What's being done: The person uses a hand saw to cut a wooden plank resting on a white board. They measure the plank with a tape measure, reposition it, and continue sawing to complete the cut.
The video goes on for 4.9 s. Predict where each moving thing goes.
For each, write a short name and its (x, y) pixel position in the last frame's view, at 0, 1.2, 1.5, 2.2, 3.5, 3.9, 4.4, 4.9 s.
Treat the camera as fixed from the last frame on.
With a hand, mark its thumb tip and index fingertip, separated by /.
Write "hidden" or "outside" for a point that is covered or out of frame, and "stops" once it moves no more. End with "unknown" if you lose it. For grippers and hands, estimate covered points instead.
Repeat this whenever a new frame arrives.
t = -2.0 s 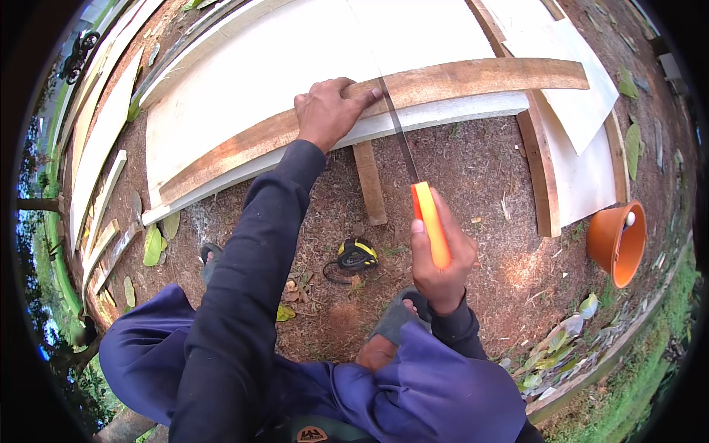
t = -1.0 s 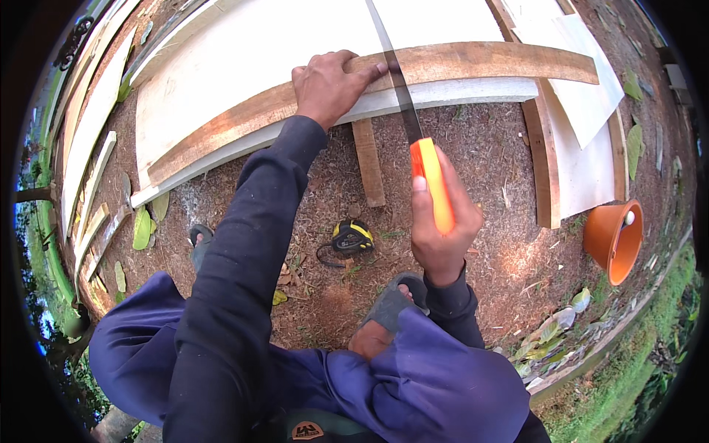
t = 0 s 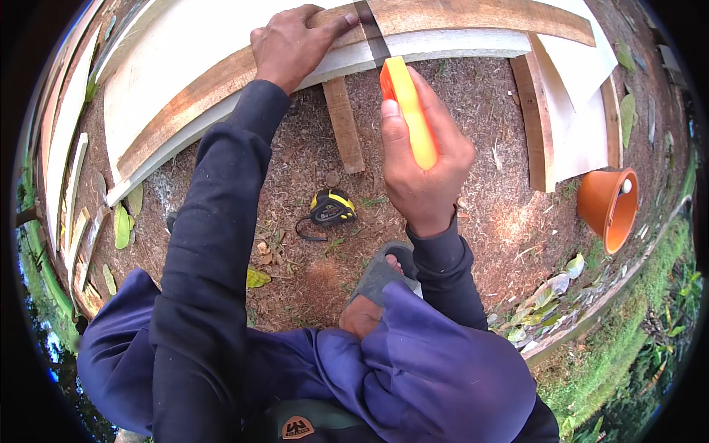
hand saw with orange handle: (378, 47) (540, 131) (474, 96) (392, 135) (376, 108) (376, 88) (364, 38) (371, 62)
long brown wooden plank: (346, 27) (357, 37) (356, 52) (340, 52) stops
left hand: (360, 24)/(320, 19) (334, 82)/(296, 35) (341, 90)/(310, 44) (341, 82)/(313, 46) (345, 79)/(311, 55) stops
right hand: (387, 114)/(409, 72) (502, 255)/(531, 215) (472, 234)/(492, 181) (405, 238)/(427, 198) (381, 203)/(400, 151) (383, 178)/(398, 134) (371, 132)/(393, 85) (375, 147)/(387, 106)

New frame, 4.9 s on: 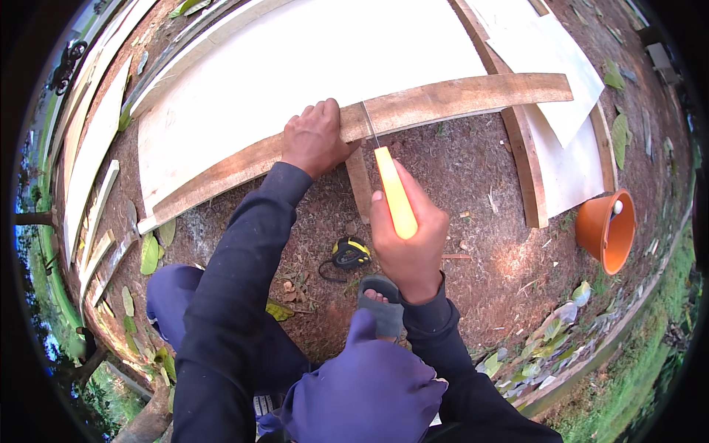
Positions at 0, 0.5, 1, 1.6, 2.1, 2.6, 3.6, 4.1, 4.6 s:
hand saw with orange handle: (374, 134) (390, 200) (395, 214) (382, 151) (390, 207) (392, 205) (381, 168) (401, 223) (363, 116)
right hand: (380, 202)/(389, 168) (405, 277)/(416, 240) (409, 292)/(419, 256) (391, 216)/(402, 179) (400, 280)/(414, 248) (398, 281)/(411, 249) (391, 238)/(400, 204) (415, 300)/(426, 262) (373, 198)/(396, 151)

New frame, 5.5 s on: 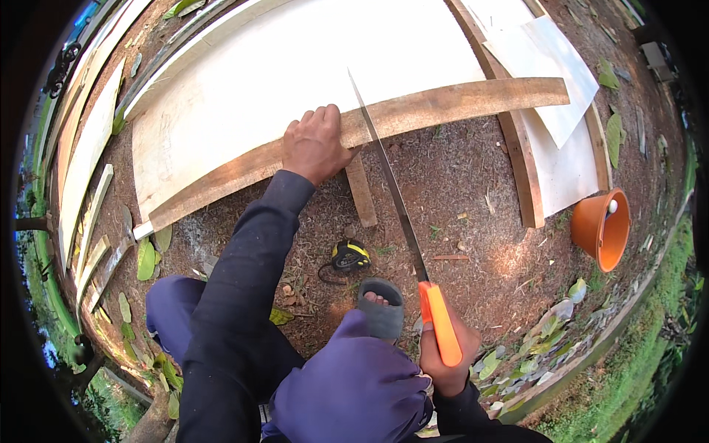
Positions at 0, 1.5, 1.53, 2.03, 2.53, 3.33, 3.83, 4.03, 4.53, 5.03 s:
hand saw with orange handle: (408, 230) (389, 218) (393, 232) (385, 211) (380, 145) (377, 122) (376, 134) (393, 188) (374, 115) (384, 151)
long brown wooden plank: (352, 127) (342, 132) (343, 133) (331, 124) (353, 123) stops
right hand: (421, 318)/(434, 274) (410, 291)/(413, 256) (411, 295)/(414, 260) (397, 283)/(412, 244) (392, 234)/(404, 188) (390, 215)/(398, 169) (394, 213)/(401, 169) (410, 264)/(414, 225) (397, 199)/(401, 161) (403, 220)/(404, 183)

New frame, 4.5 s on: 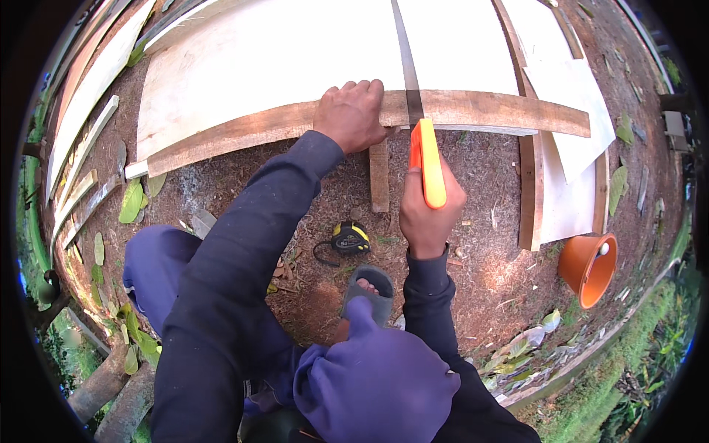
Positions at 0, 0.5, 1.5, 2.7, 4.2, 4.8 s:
hand saw with orange handle: (414, 104) (415, 141) (415, 166) (409, 177) (420, 204) (416, 112)
long brown wooden plank: (394, 109) (389, 109) (388, 112) (364, 105) (386, 121) (399, 114)
left hand: (388, 121)/(369, 101) (387, 135)/(365, 113) (388, 130)/(366, 107) (371, 123)/(351, 100) (380, 135)/(359, 112) (373, 127)/(372, 108)
right hand: (417, 191)/(430, 155) (417, 213)/(427, 178) (415, 245)/(431, 207) (400, 249)/(426, 207) (420, 261)/(436, 222) (420, 204)/(418, 198)

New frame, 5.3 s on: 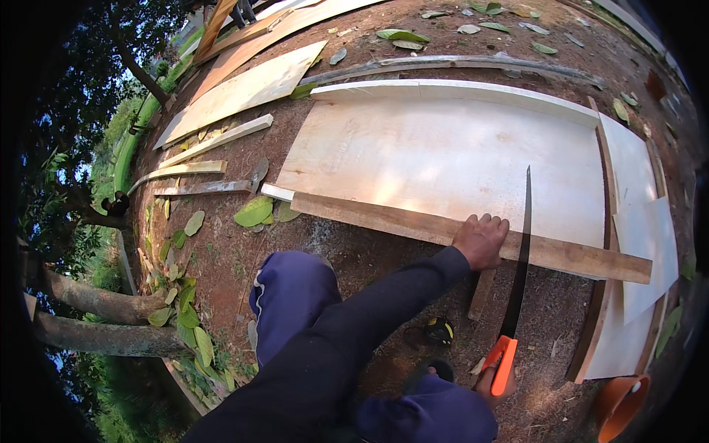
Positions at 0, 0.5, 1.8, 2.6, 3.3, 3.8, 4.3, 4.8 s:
hand saw with orange handle: (515, 299) (511, 300) (521, 249) (523, 243) (501, 291) (521, 253) (521, 254) (517, 288)
long brown wooden plank: (512, 246) (508, 246) (500, 238) (498, 233) (483, 229) (497, 240) (498, 246) (500, 238)
left hand: (493, 253)/(495, 236) (489, 251)/(492, 234) (493, 250)/(488, 230) (497, 250)/(488, 230) (488, 245)/(479, 224) (490, 256)/(491, 227) (491, 262)/(494, 229) (494, 254)/(486, 230)
right hand: (497, 356)/(498, 348) (495, 359)/(504, 341) (496, 317)/(516, 291) (488, 312)/(517, 285) (472, 350)/(504, 327) (502, 304)/(523, 284) (499, 296)/(522, 275) (494, 349)/(518, 325)

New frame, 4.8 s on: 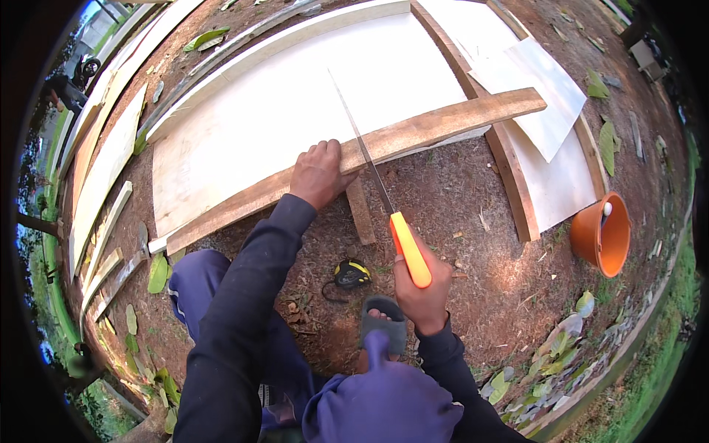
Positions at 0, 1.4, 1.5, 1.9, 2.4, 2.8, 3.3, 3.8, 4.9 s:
hand saw with orange handle: (381, 188) (390, 223) (370, 148) (374, 171) (372, 143) (375, 165) (369, 139) (365, 140) (385, 245)
long brown wooden plank: (351, 155) (345, 159) (353, 156) (347, 156) (350, 151) (346, 152) (346, 150) (346, 150) (331, 157)
left hand: (355, 172)/(332, 156) (338, 176)/(328, 162) (341, 174)/(332, 160) (339, 175)/(329, 162) (345, 171)/(332, 157) (339, 172)/(328, 159) (345, 168)/(331, 153) (342, 170)/(331, 156) (334, 172)/(317, 161)
right hand: (400, 260)/(409, 223) (410, 301)/(417, 261) (391, 229)/(392, 192) (398, 255)/(399, 217) (385, 220)/(391, 182) (393, 241)/(397, 204) (382, 209)/(387, 171) (376, 206)/(382, 174) (397, 313)/(410, 279)

